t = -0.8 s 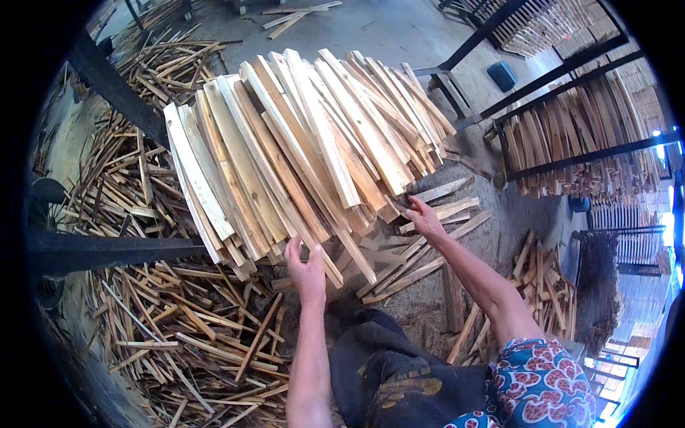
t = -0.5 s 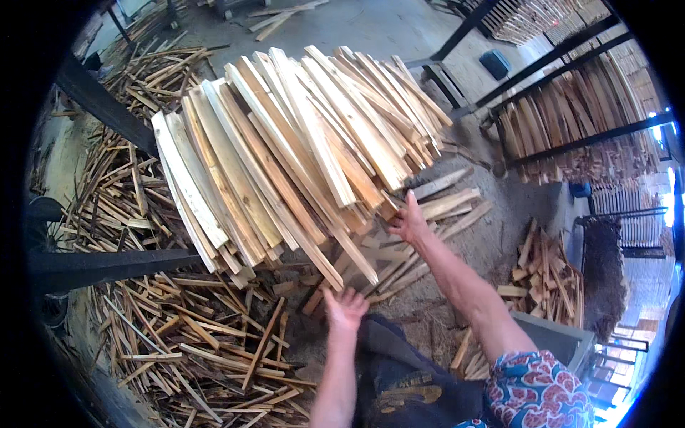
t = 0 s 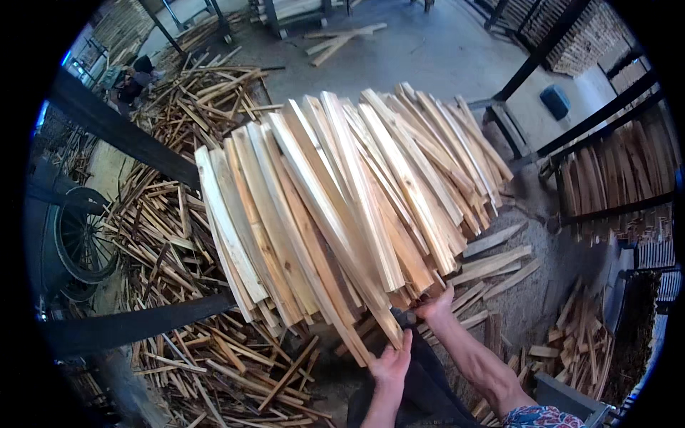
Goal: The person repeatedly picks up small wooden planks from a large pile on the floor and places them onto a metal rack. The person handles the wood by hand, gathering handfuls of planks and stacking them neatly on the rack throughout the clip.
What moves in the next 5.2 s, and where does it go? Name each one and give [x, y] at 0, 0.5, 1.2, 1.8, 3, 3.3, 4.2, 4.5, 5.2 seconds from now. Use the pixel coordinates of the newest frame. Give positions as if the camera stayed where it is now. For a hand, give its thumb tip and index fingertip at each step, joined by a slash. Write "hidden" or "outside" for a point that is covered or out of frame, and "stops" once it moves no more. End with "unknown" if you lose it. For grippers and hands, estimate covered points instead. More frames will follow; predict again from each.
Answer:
wooden strip with dark bark side: [315, 235] [315, 235] [315, 235] [300, 209] [331, 346] [246, 427] hidden hidden hidden
long pale wooden slat: [298, 251] [278, 241] [276, 223] [277, 189] hidden hidden hidden hidden hidden
long pale wooden slat: [330, 230] [313, 220] [313, 205] [316, 198] [316, 198] hidden hidden hidden hidden
left hand: [367, 344]/[385, 327] [326, 328]/[357, 311] [306, 316]/[336, 305] [331, 275]/[302, 240] outside/[358, 425] outside outside [362, 425]/[356, 422] [517, 372]/[509, 369]
right hand: [448, 279]/[421, 277] [450, 274]/[426, 274] [429, 275]/[410, 276] [413, 339]/[407, 341] [358, 407]/[351, 403] [365, 423]/[377, 426] outside outside unknown

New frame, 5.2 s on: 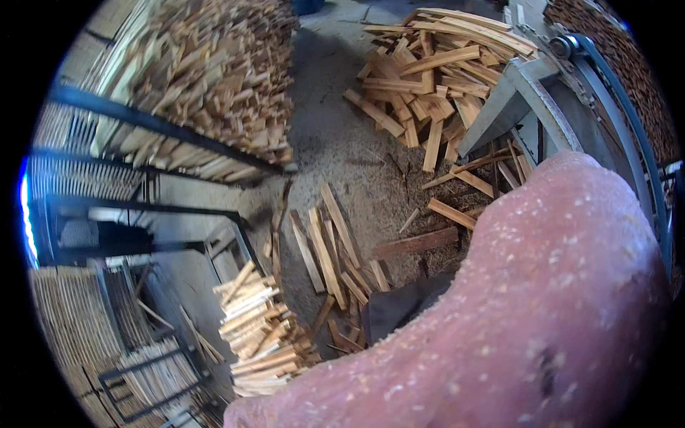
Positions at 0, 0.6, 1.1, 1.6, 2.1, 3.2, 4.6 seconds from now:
wide tan wooden plank: [440, 60] [440, 60] [440, 60] [440, 60] [411, 75] hidden hidden
bunch of brown wooden planks: hidden [387, 92] [387, 92] [387, 92] [387, 92] hidden [371, 107]
left hand: [375, 334]/[375, 334] [323, 270]/[325, 274] [352, 34]/[362, 41] outside [344, 113]/[345, 118] [250, 149]/[253, 151] [335, 124]/[343, 136]
right hand: outside [315, 107]/[309, 117] [389, 206]/[400, 212] [422, 79]/[431, 69] [421, 86]/[431, 80] [382, 88]/[394, 80] [382, 98]/[390, 88]

